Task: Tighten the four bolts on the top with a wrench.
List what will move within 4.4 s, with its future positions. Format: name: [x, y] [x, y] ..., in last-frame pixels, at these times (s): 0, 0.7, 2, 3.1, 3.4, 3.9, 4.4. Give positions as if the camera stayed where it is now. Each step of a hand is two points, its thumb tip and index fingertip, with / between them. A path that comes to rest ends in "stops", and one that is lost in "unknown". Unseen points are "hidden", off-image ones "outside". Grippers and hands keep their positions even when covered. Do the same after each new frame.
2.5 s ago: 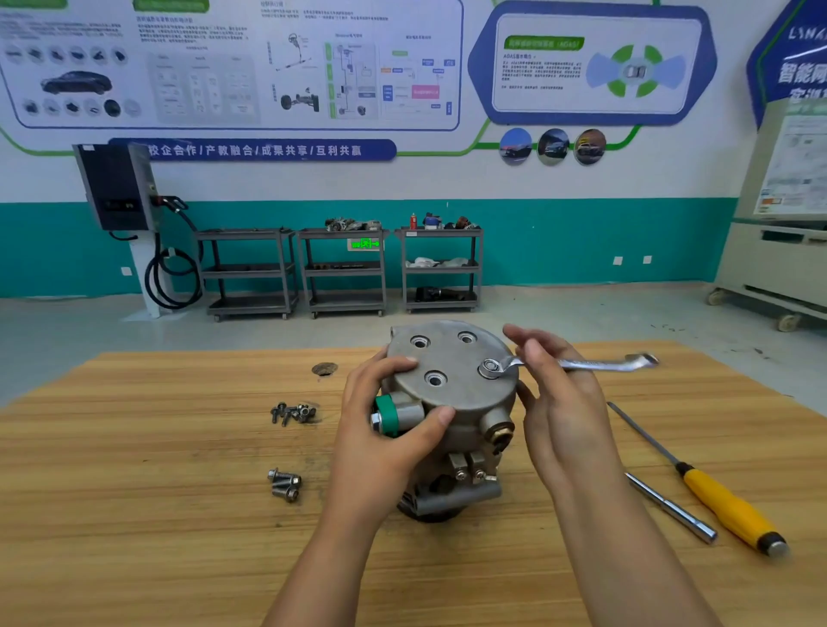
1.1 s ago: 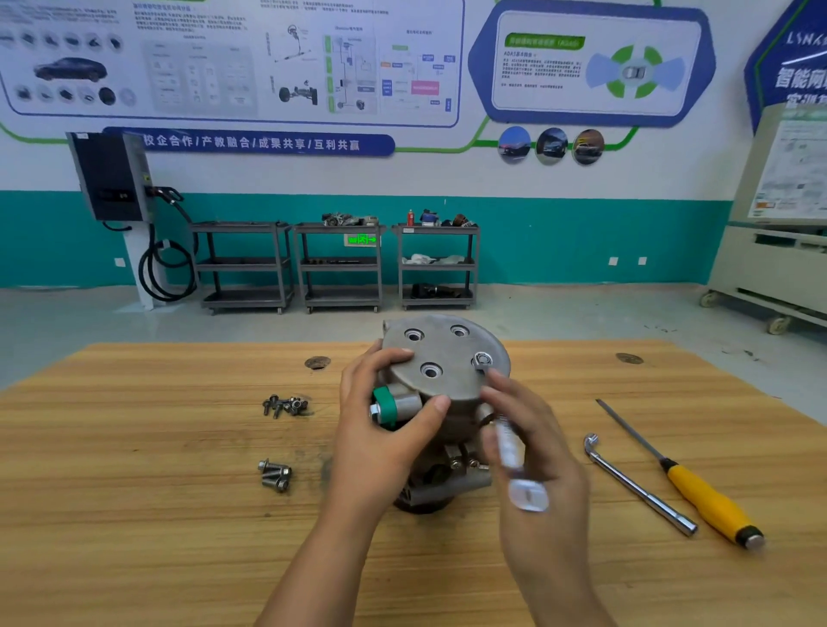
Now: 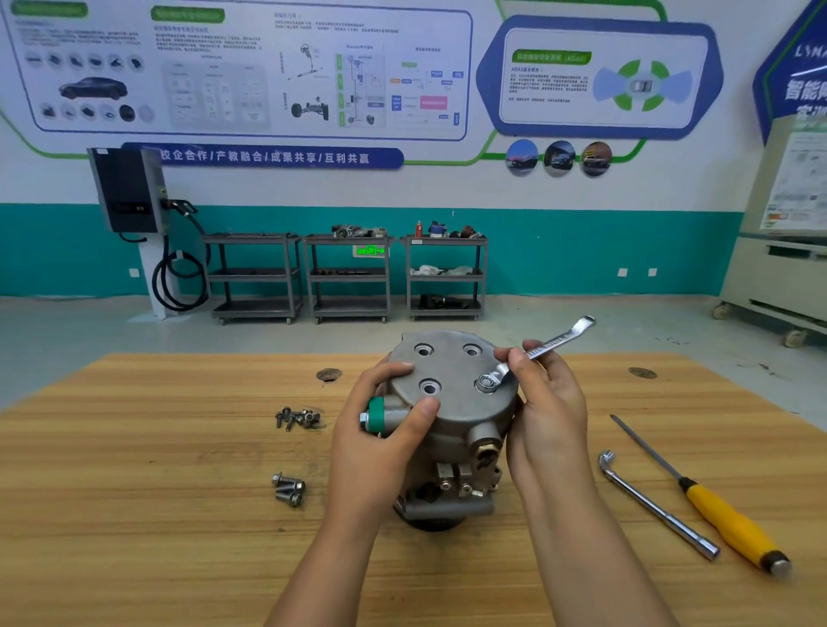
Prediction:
silver offset ring wrench: [538, 352] [560, 378] [570, 335] [528, 517] stops
silver flange bolt: [286, 481] [286, 481] [286, 481] [293, 496] [302, 467] [324, 404] [472, 335]
left hand: [444, 399]/[421, 368] [422, 397]/[416, 370] [418, 391]/[412, 367] [291, 499]/[299, 476] [304, 485]/[301, 475] [321, 388]/[323, 390] [466, 305]/[469, 306]
right hand: [509, 348]/[522, 342] [643, 349]/[612, 357] [613, 312]/[631, 317] [557, 470]/[556, 481] stops

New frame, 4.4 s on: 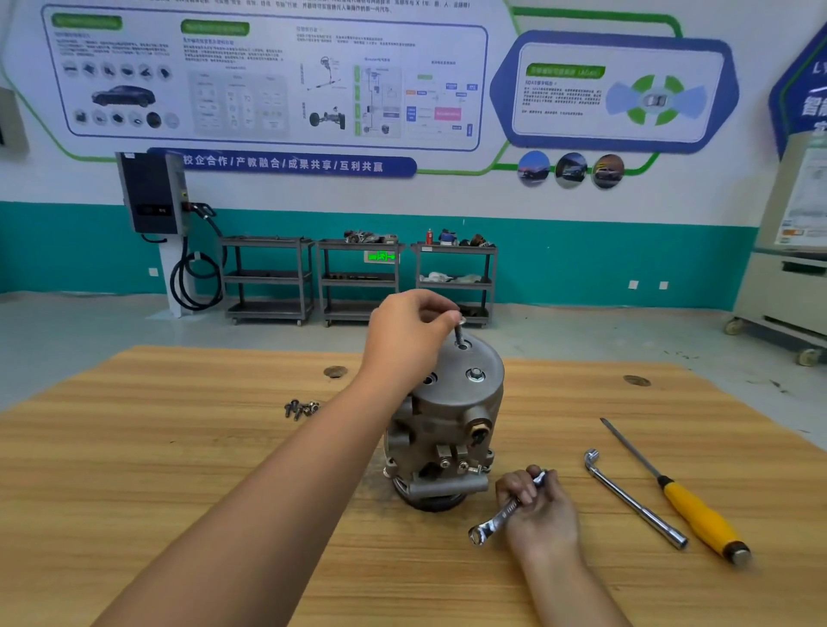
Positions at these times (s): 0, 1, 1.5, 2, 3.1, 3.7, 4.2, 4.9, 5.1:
gray metal compressor: [443, 423] [443, 423] [443, 423] [447, 414] [444, 403] [436, 410] [429, 407] [434, 403] [433, 400]
silver offset ring wrench: [509, 507] [507, 510] [507, 511] [551, 453] [535, 328] [477, 362] [414, 362] [497, 313] [530, 326]
left hand: [456, 306]/[459, 307] [440, 313]/[449, 311] [452, 321]/[458, 320] [463, 344]/[473, 323] [469, 367]/[466, 315] [465, 365]/[439, 321] [459, 369]/[436, 323] [429, 379]/[436, 330] [428, 381]/[435, 331]
right hand: [542, 468]/[537, 474] [542, 465]/[533, 472] [545, 465]/[533, 470] [593, 414]/[590, 425] [606, 312]/[579, 319] [470, 370]/[445, 355] [434, 344]/[419, 335] [469, 318]/[473, 327] [480, 327]/[481, 322]

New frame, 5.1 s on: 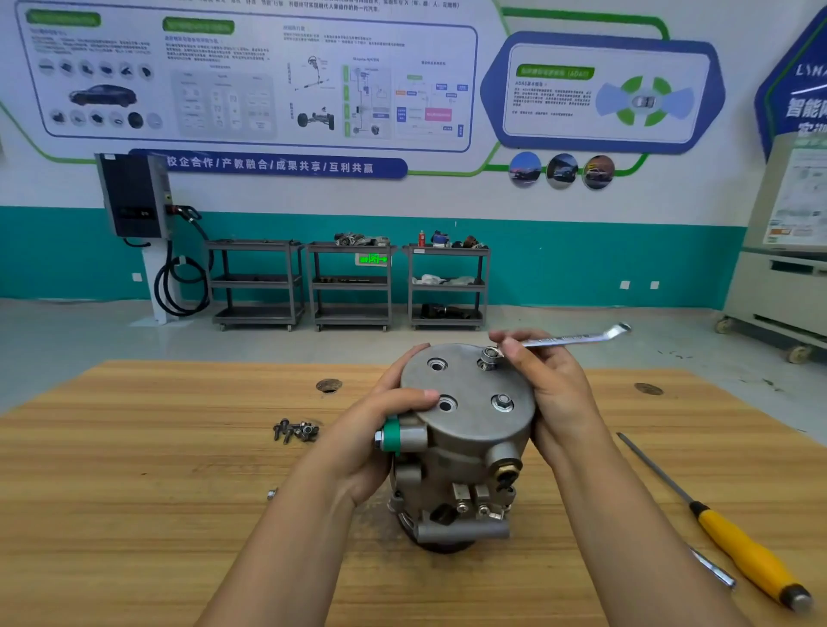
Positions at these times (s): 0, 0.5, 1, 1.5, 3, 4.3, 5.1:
silver offset ring wrench: [558, 341] [567, 397] [439, 382] [538, 333] [513, 415] [550, 402] [412, 343]
right hand: [498, 343]/[501, 337] [521, 379]/[500, 346] [469, 355]/[477, 349] [490, 331]/[490, 319] [509, 401]/[488, 363] [509, 390]/[489, 350] [447, 341]/[461, 345]

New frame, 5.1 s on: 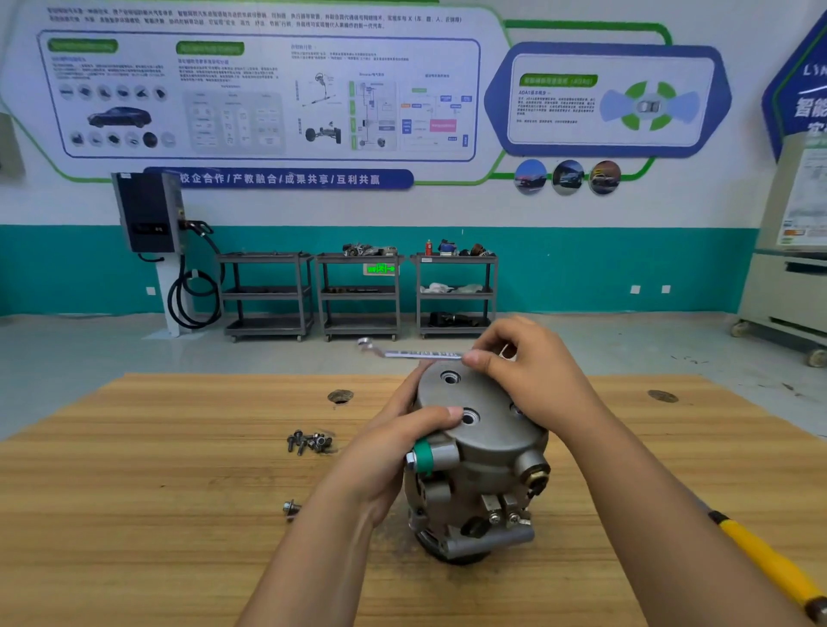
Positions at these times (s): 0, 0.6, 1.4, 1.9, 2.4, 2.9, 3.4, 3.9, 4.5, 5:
silver offset ring wrench: [424, 354] [571, 374] [465, 323] [580, 380] [546, 421] [408, 397] [421, 354] [584, 387] [453, 405] [518, 336]
left hand: [463, 423]/[459, 367] [464, 426]/[447, 360] [461, 424]/[444, 358] [470, 422]/[450, 357] [471, 425]/[446, 356] [451, 426]/[450, 404] [463, 425]/[448, 366] [474, 424]/[450, 358] [464, 423]/[438, 359] [467, 429]/[440, 359]
right hand: [458, 353]/[471, 356] [584, 383]/[592, 360] [459, 330]/[448, 312] [564, 414]/[553, 373] [573, 443]/[565, 426] [396, 382]/[380, 372] [441, 352]/[448, 355] [525, 372]/[516, 356] [468, 382]/[477, 367] [485, 349]/[478, 340]

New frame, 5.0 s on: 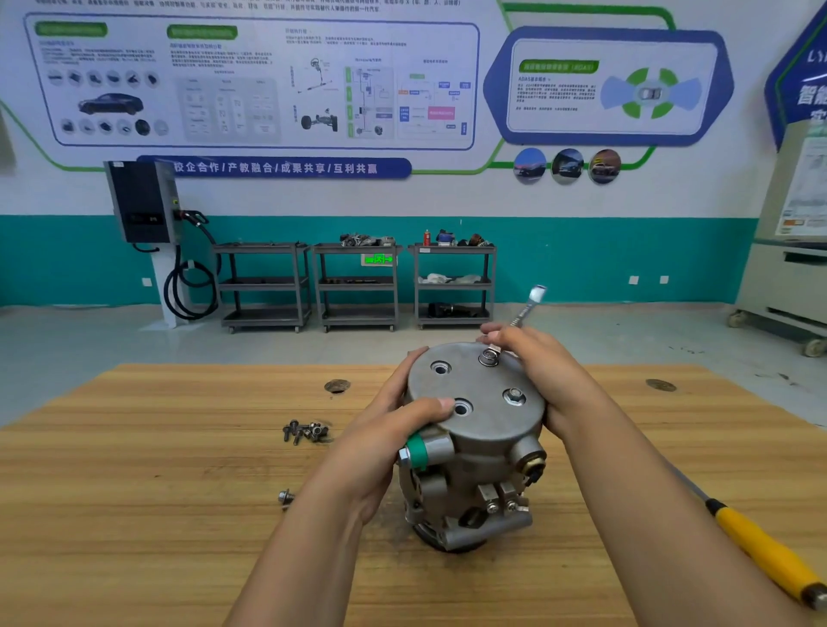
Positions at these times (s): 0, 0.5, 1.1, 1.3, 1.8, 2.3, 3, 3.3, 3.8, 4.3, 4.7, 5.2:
silver offset ring wrench: [517, 323] [567, 403] [424, 342] [438, 320] [442, 320] [451, 313] [449, 317] [500, 261] [558, 382] [542, 401] [555, 397] [554, 389]
left hand: [465, 418]/[437, 347] [451, 412]/[443, 349] [449, 401]/[442, 351] [447, 402]/[440, 344] [450, 398]/[442, 345] [446, 397]/[446, 350] [438, 392]/[444, 348] [437, 396]/[438, 349] [442, 394]/[433, 344] [331, 475]/[349, 464] [319, 501]/[307, 500] [311, 496]/[310, 484]
right hand: [483, 337]/[476, 328] [528, 365]/[504, 357] [451, 346]/[455, 318] [459, 340]/[452, 327] [449, 325]/[459, 339] [458, 320]/[460, 332] [452, 323]/[464, 350] [504, 290]/[499, 304] [514, 344]/[507, 327] [488, 389]/[480, 358] [502, 387]/[493, 356] [499, 385]/[484, 355]

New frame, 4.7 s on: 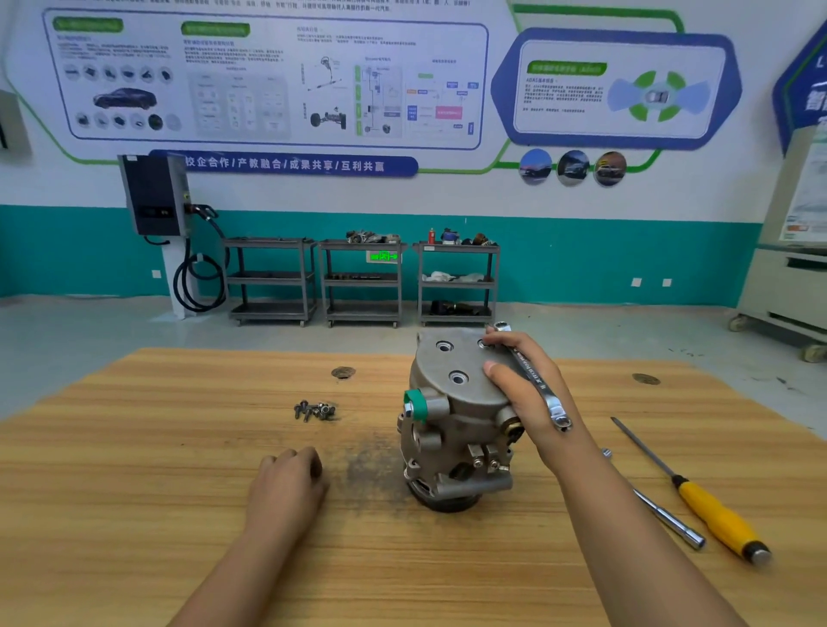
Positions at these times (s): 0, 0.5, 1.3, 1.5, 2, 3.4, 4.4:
gray metal compressor: [456, 419] [459, 419] [463, 422] [462, 423] [467, 422] [439, 377] [437, 376]
silver offset ring wrench: [532, 375] [531, 368] [566, 402] [568, 404] [564, 406] [525, 346] [533, 273]
silver flange bolt: hidden [314, 470] [486, 374] [486, 373] [493, 378] [469, 340] [469, 340]
left hand: [328, 467]/[317, 466] [320, 463]/[319, 454] [490, 354]/[498, 350] [492, 355]/[501, 351] [504, 362]/[512, 358] [454, 427]/[386, 359] [443, 424]/[383, 370]
right hand: [487, 366]/[481, 340] [485, 364]/[473, 339] [512, 357]/[502, 367] [515, 359]/[505, 369] [518, 362]/[503, 365] [480, 324]/[474, 326] [510, 269]/[499, 279]

